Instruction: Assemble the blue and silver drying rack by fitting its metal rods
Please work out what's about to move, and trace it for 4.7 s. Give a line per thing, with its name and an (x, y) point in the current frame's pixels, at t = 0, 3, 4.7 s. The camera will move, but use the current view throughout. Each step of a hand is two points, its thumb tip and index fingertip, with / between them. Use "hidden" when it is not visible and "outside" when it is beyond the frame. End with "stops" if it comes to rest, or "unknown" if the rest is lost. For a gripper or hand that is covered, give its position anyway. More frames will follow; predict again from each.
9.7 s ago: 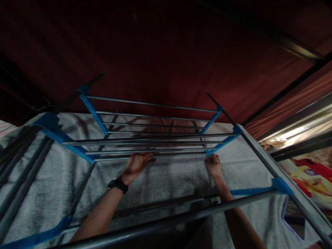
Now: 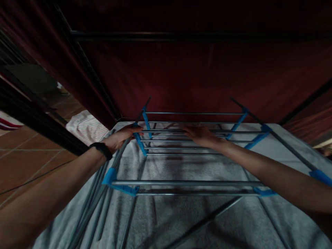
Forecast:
blue and silver drying rack: (195, 159) (209, 180) (199, 159)
silver metal rod: (200, 131) (206, 135) (206, 135)
left hand: (147, 127)/(144, 128) (136, 97)/(125, 104) (135, 196)/(133, 191)
right hand: (185, 134)/(181, 131) (269, 229)/(254, 222) unknown

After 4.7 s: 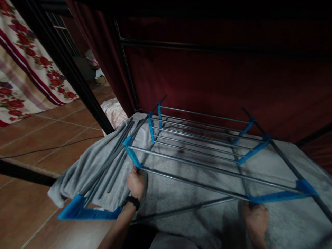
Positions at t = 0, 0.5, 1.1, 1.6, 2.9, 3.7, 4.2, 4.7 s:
blue and silver drying rack: (200, 158) (190, 155) (193, 152) (196, 154) stops
silver metal rod: (184, 210) (184, 210) (191, 210) (198, 210) (194, 190) (193, 188) (197, 186) (196, 184)
left hand: (139, 171)/(138, 168) (152, 181)/(150, 175) (167, 213)/(179, 209) (184, 210)/(189, 208) (185, 192)/(189, 190) (190, 191)/(194, 190) (190, 189)/(195, 184) (139, 175)/(136, 173)

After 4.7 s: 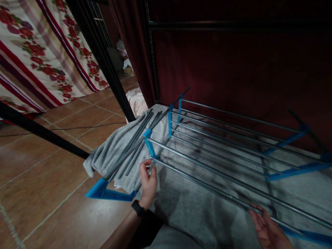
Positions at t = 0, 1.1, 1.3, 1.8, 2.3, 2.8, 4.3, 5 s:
left hand: (154, 166)/(152, 163) (143, 144)/(153, 150) (144, 144)/(156, 151) (148, 145)/(156, 149) (150, 144)/(155, 152) stops
right hand: (263, 211)/(257, 209) (222, 201)/(215, 197) (198, 182)/(192, 178) (159, 158)/(156, 151) (158, 160)/(154, 149) (155, 160)/(155, 151) stops

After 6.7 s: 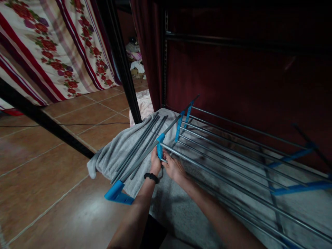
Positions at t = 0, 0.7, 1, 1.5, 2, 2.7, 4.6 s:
blue and silver drying rack: (219, 163) (222, 168) (223, 169) (223, 169) (223, 169) (225, 164) (212, 163)
silver metal rod: (219, 199) (221, 198) (218, 192) stops
silver metal rod: (239, 145) (239, 145) (239, 145) (238, 139) (237, 143) (239, 143) (227, 137)
left hand: (156, 145)/(161, 152) (155, 145)/(163, 152) (158, 160)/(157, 158) (227, 89)/(230, 88) unknown
right hand: (163, 163)/(163, 154) (166, 168)/(167, 162) (184, 222)/(172, 206) (227, 125)/(221, 124) (219, 138)/(217, 136) (221, 137)/(218, 135) outside/(318, 173)

